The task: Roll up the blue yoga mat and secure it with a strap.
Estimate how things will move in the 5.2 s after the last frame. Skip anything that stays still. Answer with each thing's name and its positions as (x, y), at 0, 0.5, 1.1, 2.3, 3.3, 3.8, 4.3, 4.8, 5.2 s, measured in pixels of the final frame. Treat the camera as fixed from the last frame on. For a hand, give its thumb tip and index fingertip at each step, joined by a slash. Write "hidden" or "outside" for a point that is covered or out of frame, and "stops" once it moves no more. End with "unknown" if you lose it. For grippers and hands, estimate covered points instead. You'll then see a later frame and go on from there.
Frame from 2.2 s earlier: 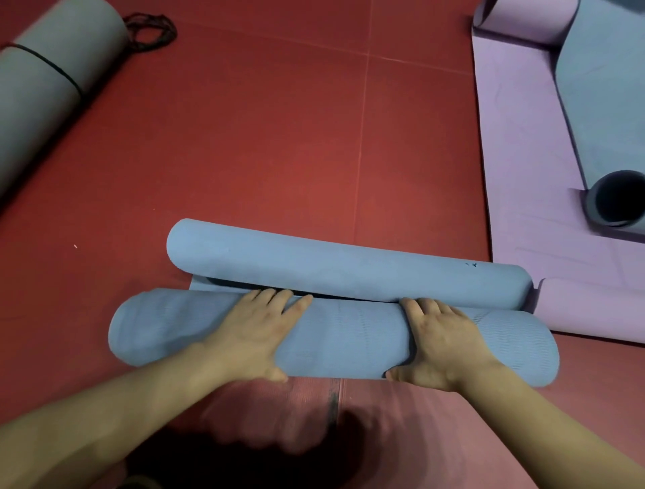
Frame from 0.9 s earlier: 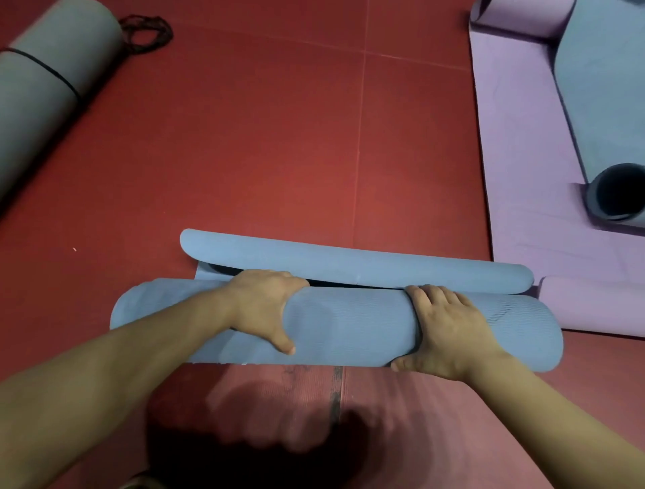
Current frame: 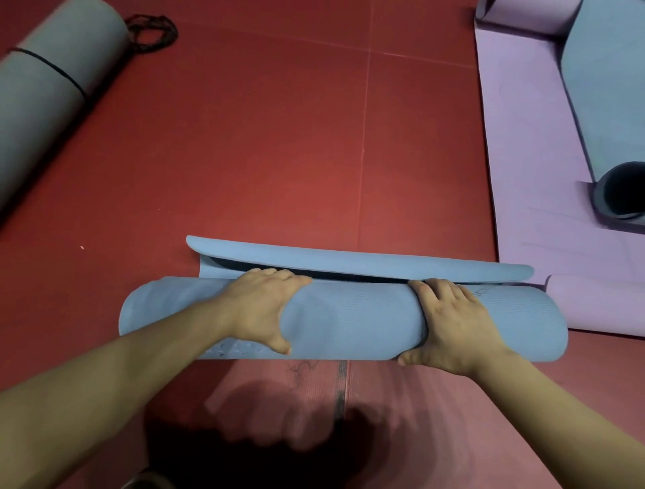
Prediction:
blue ribbed yoga mat: (346, 316) (348, 309) (351, 303) (354, 307) (354, 305) (325, 264) (253, 3) (162, 71) (65, 61)
left hand: (295, 346)/(312, 270) (289, 352)/(311, 274) (272, 364)/(292, 280) (274, 346)/(288, 275) (311, 322)/(307, 314) (315, 253)/(272, 232) (245, 74)/outside (154, 61)/(154, 10) (79, 21)/outside
right hand: (394, 364)/(410, 285) (394, 364)/(415, 278) (390, 343)/(415, 273) (384, 348)/(402, 273) (378, 346)/(390, 280) (339, 313)/(373, 267) (268, 34)/(303, 84) (176, 43)/(196, 80) outside/(94, 49)

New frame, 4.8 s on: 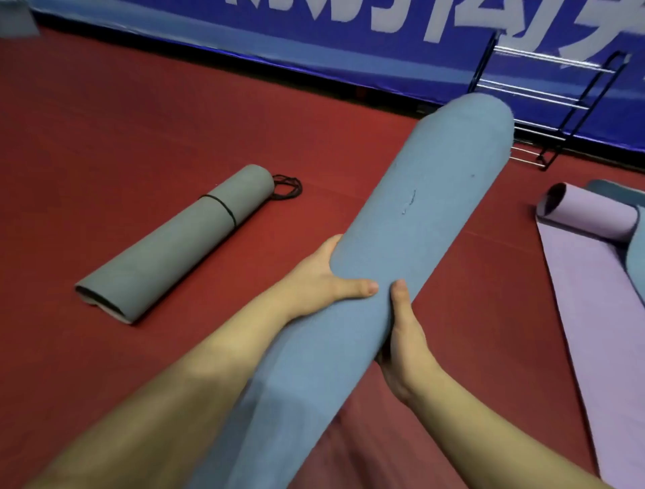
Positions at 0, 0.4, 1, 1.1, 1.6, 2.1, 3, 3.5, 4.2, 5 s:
blue ribbed yoga mat: (363, 282) (293, 255) (294, 221) (298, 220) (301, 229) (294, 228) (293, 198) (313, 117) (318, 135) (304, 55)
black elastic loop strap: (286, 188) (286, 188) (286, 188) (286, 188) (286, 188) (285, 186) (300, 162) (295, 81) (317, 98) (328, 44)
left hand: (376, 291)/(363, 242) (313, 238)/(311, 209) (307, 207)/(304, 202) (313, 205)/(309, 203) (310, 217)/(298, 216) (306, 215)/(295, 213) (301, 194)/(297, 181) (310, 136)/(297, 108) (315, 151)/(295, 122) outside/(308, 5)
right hand: (391, 281)/(368, 278) (329, 228)/(304, 245) (314, 205)/(301, 225) (318, 207)/(305, 223) (290, 184)/(293, 182) (288, 191)/(283, 195) (317, 150)/(318, 151) (315, 47)/(309, 47) (327, 32)/(327, 30) outside

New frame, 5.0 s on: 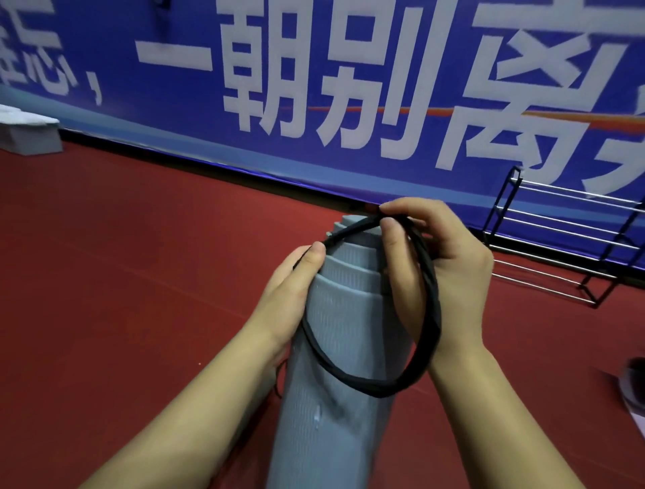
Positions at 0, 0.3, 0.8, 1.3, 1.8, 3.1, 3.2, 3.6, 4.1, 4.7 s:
blue ribbed yoga mat: (341, 388) (326, 382) (333, 390) (340, 393) (340, 394) (324, 393) (324, 392) (326, 394) (321, 392) (319, 391)
black elastic loop strap: (371, 305) (366, 295) (357, 297) (367, 306) (365, 326) (341, 311) (341, 310) (343, 316) (334, 309) (333, 287)
left hand: (328, 238)/(339, 251) (303, 225)/(320, 249) (310, 234)/(322, 263) (298, 240)/(297, 278) (301, 268)/(294, 290) (306, 264)/(317, 278) (308, 267)/(317, 282) (307, 271)/(308, 289) (306, 282)/(298, 309) (325, 298)/(314, 268)
right hand: (393, 216)/(384, 210) (371, 222)/(364, 219) (401, 214)/(396, 217) (391, 249)/(404, 245) (395, 287)/(386, 283) (375, 290)/(361, 290) (375, 295)/(366, 304) (386, 250)/(371, 269) (361, 308)/(359, 297) (376, 253)/(344, 263)

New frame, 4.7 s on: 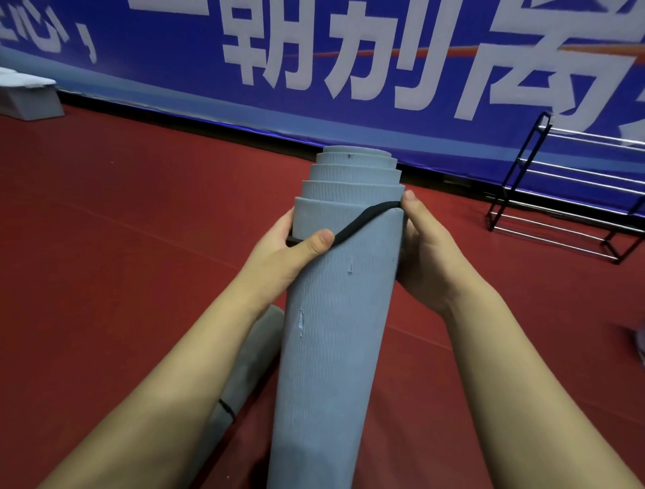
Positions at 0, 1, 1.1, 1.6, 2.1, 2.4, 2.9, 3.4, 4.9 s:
blue ribbed yoga mat: (335, 333) (327, 336) (328, 337) (329, 337) (330, 344) (343, 347) (332, 343) (338, 355) (298, 436)
black elastic loop strap: (347, 231) (345, 224) (347, 226) (347, 254) (341, 274) (356, 296) (345, 340) (343, 377) (314, 387)
left hand: (340, 237)/(327, 211) (352, 243)/(284, 170) (350, 236)/(285, 173) (336, 246)/(319, 207) (300, 213)/(314, 211) (343, 291)/(320, 223) (337, 320)/(303, 245) (338, 372)/(312, 292) (318, 405)/(309, 369)
right hand: (395, 189)/(358, 205) (398, 203)/(400, 209) (404, 204)/(403, 216) (408, 196)/(386, 221) (358, 283)/(371, 219) (407, 253)/(372, 257) (355, 315)/(354, 279) (351, 371)/(357, 313) (321, 388)/(328, 390)

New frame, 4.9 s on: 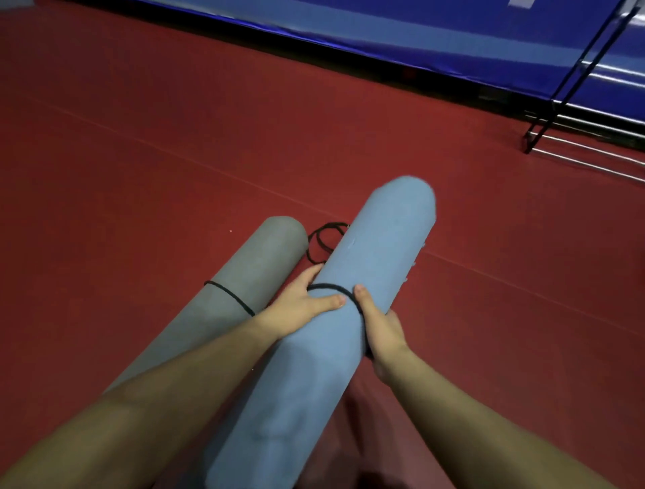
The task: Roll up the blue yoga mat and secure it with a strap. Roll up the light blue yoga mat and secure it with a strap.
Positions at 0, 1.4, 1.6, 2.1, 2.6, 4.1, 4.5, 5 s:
blue ribbed yoga mat: (324, 333) (296, 348) (296, 348) (296, 348) (296, 348) hidden hidden hidden
black elastic loop strap: (340, 290) (317, 320) (317, 320) (317, 320) (317, 320) hidden hidden hidden
left hand: (347, 305)/(336, 272) (413, 481)/(402, 392) outside unknown
right hand: (350, 288)/(354, 294) (413, 466)/(430, 410) outside unknown

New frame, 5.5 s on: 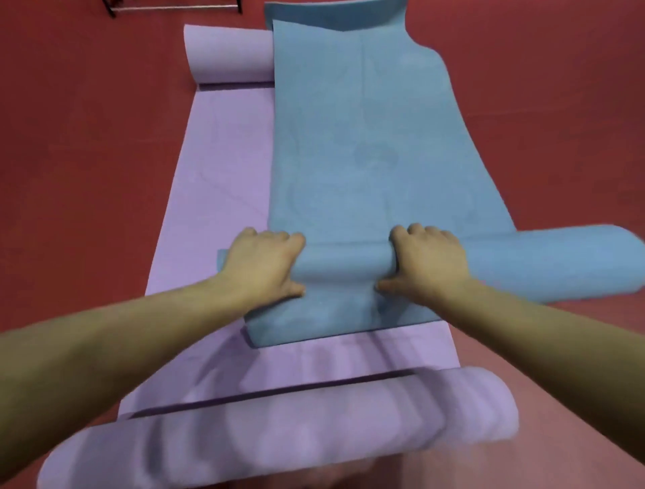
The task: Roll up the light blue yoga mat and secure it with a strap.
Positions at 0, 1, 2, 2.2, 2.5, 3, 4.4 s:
light blue yoga mat with line markings: (378, 176) (394, 244) (420, 294) (419, 292) (412, 292) (411, 284) (408, 284)
left hand: (307, 286)/(291, 249) outside/(385, 430) outside outside (409, 475)/(387, 455) outside/(357, 445) (373, 475)/(352, 446)
right hand: (378, 282)/(398, 246) (470, 487)/(458, 422) outside/(471, 480) outside/(458, 467) (459, 477)/(468, 461) (483, 482)/(487, 449) (490, 420)/(513, 431)

